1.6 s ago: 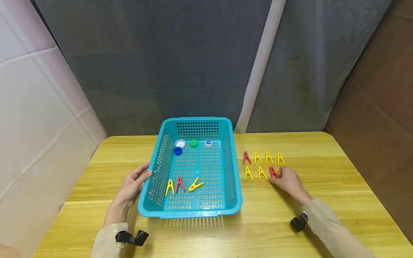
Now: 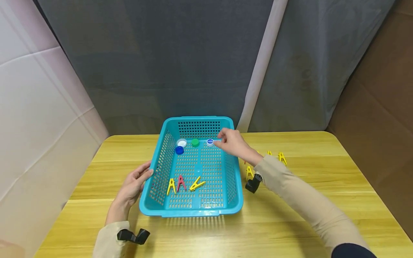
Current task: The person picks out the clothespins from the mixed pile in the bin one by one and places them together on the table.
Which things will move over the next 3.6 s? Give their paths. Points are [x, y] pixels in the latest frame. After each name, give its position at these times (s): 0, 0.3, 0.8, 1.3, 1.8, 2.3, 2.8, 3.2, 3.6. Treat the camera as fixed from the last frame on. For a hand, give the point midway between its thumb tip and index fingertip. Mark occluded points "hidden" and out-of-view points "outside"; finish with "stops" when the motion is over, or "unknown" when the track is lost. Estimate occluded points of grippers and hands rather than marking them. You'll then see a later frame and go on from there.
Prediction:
yellow clothespin: [197, 185] [197, 185] [197, 185] [197, 185] [195, 185] [193, 177] [189, 171] [186, 163] [190, 155]
right hand: [207, 141] [191, 149] [178, 163] [180, 178] [188, 186] [185, 178] [181, 172] [179, 164] [182, 157]

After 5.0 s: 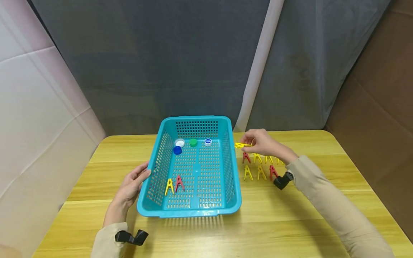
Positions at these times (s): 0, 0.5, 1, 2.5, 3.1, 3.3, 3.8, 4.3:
yellow clothespin: [243, 145] [267, 153] [282, 163] [284, 170] stops
right hand: [233, 148] [256, 154] [273, 165] [269, 151] [244, 131] [235, 128] [208, 126] [182, 137]

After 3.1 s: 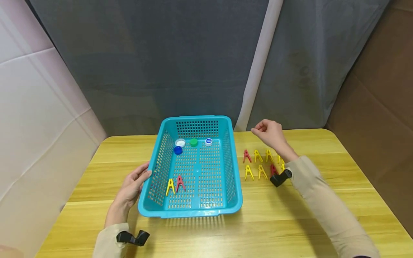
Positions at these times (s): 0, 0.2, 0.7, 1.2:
right hand: [245, 131] [235, 128] [209, 125] [183, 138]

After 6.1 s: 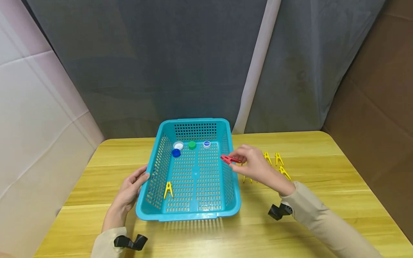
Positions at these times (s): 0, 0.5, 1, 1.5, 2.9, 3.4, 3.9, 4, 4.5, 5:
red clothespin: [230, 160] [251, 175] [263, 188] [266, 192] stops
right hand: [221, 162] [242, 178] [254, 190] [258, 195] [249, 173] [227, 153] [204, 149] [198, 149] [168, 160] [159, 176]

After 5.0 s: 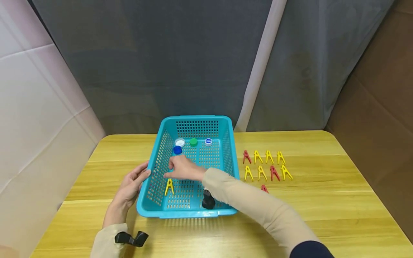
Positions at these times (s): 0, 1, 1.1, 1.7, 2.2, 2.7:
yellow clothespin: [169, 186] [170, 187] [172, 187] [176, 179] [176, 166] [191, 156]
right hand: [160, 173] [160, 185] [161, 185] [169, 178] [170, 169] [184, 159]

